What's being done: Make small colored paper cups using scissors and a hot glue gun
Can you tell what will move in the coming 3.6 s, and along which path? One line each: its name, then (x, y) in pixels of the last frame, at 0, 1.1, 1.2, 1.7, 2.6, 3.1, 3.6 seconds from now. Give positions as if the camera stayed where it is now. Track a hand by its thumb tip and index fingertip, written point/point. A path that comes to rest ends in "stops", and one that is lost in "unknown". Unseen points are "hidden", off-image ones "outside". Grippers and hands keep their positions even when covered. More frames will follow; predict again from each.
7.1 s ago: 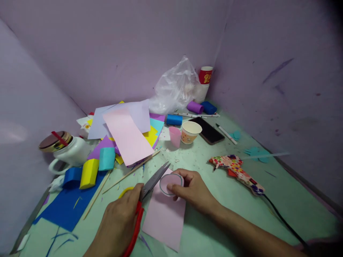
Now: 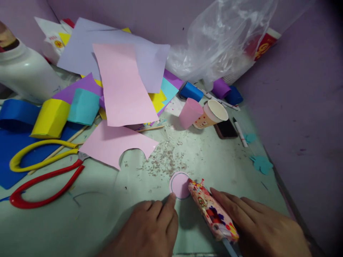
colorful patterned hot glue gun: (211, 212) (215, 228) (216, 230) (210, 235) (206, 235) (201, 233) (201, 222)
left hand: (167, 219)/(176, 215) (169, 225)/(176, 214) (170, 225)/(176, 214) (170, 226)/(177, 213) (171, 228)/(177, 213) (171, 228)/(177, 213) (167, 230)/(176, 213)
right hand: (240, 214)/(211, 194) (242, 229)/(214, 209) (242, 230)/(214, 210) (237, 232)/(209, 212) (234, 233)/(203, 213) (223, 229)/(198, 211) (221, 218)/(197, 202)

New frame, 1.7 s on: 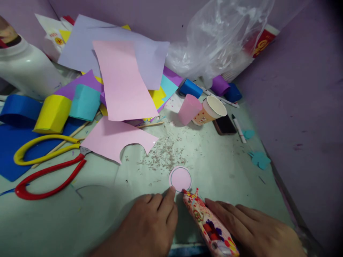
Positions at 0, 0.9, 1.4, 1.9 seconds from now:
colorful patterned hot glue gun: (208, 225) (204, 225) (199, 222) (199, 213)
right hand: (233, 221)/(207, 204) (231, 222)/(202, 205) (220, 218)/(197, 202) (218, 208)/(196, 194)

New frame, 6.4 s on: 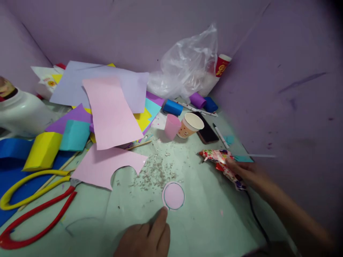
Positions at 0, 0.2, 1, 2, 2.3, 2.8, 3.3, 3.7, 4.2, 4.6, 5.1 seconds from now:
pink paper tube: (172, 126) (172, 126) (184, 170) (197, 195) (201, 197) (182, 200) (183, 197) (180, 199) (181, 201) (183, 203) (188, 195)
right hand: (226, 161)/(229, 176) (217, 152)/(214, 138) (184, 184)/(183, 146) (191, 226)/(193, 177) (193, 212)/(198, 180) (177, 213)/(176, 185) (176, 210)/(176, 187) (177, 209)/(173, 184) (178, 208)/(176, 183) (185, 204)/(182, 182) (187, 198)/(182, 183)

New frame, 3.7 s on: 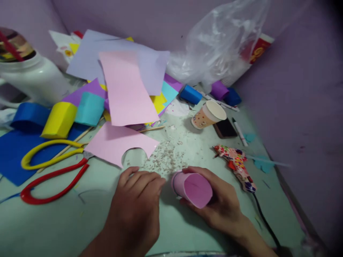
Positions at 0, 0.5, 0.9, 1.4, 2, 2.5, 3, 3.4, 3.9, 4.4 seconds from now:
pink paper tube: (192, 188) (196, 189) (197, 191) (204, 185) (197, 182) (199, 181) (200, 180) (196, 179) (205, 180) (203, 179)
left hand: (154, 189)/(167, 184) (165, 192)/(178, 178) (173, 201)/(192, 188) (171, 189)/(177, 170) (163, 189)/(173, 185) (162, 191)/(172, 184) (189, 199)/(208, 189) (193, 191)/(201, 200) (199, 195)/(216, 202) (198, 194)/(216, 202)
right hand: (187, 197)/(187, 171) (192, 196)/(194, 170) (201, 193)/(201, 170) (202, 188)/(200, 172) (190, 188)/(188, 170) (189, 189)/(190, 171) (189, 192)/(190, 167) (218, 184)/(215, 165) (207, 184)/(200, 163) (211, 183)/(206, 162)

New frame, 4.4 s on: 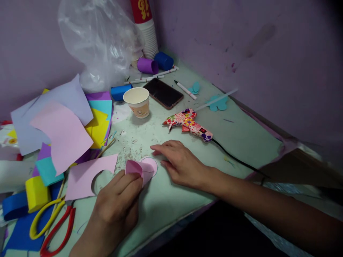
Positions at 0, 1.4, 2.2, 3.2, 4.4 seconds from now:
pink paper tube: (138, 172) (147, 172) (136, 174) (137, 174) (121, 180)
left hand: (136, 188)/(149, 185) (140, 185)/(139, 171) (130, 188)/(128, 166) unknown
right hand: (166, 162)/(149, 150) (142, 185)/(130, 169) (139, 179)/(127, 170) (169, 149)/(150, 141) (156, 156)/(148, 150)

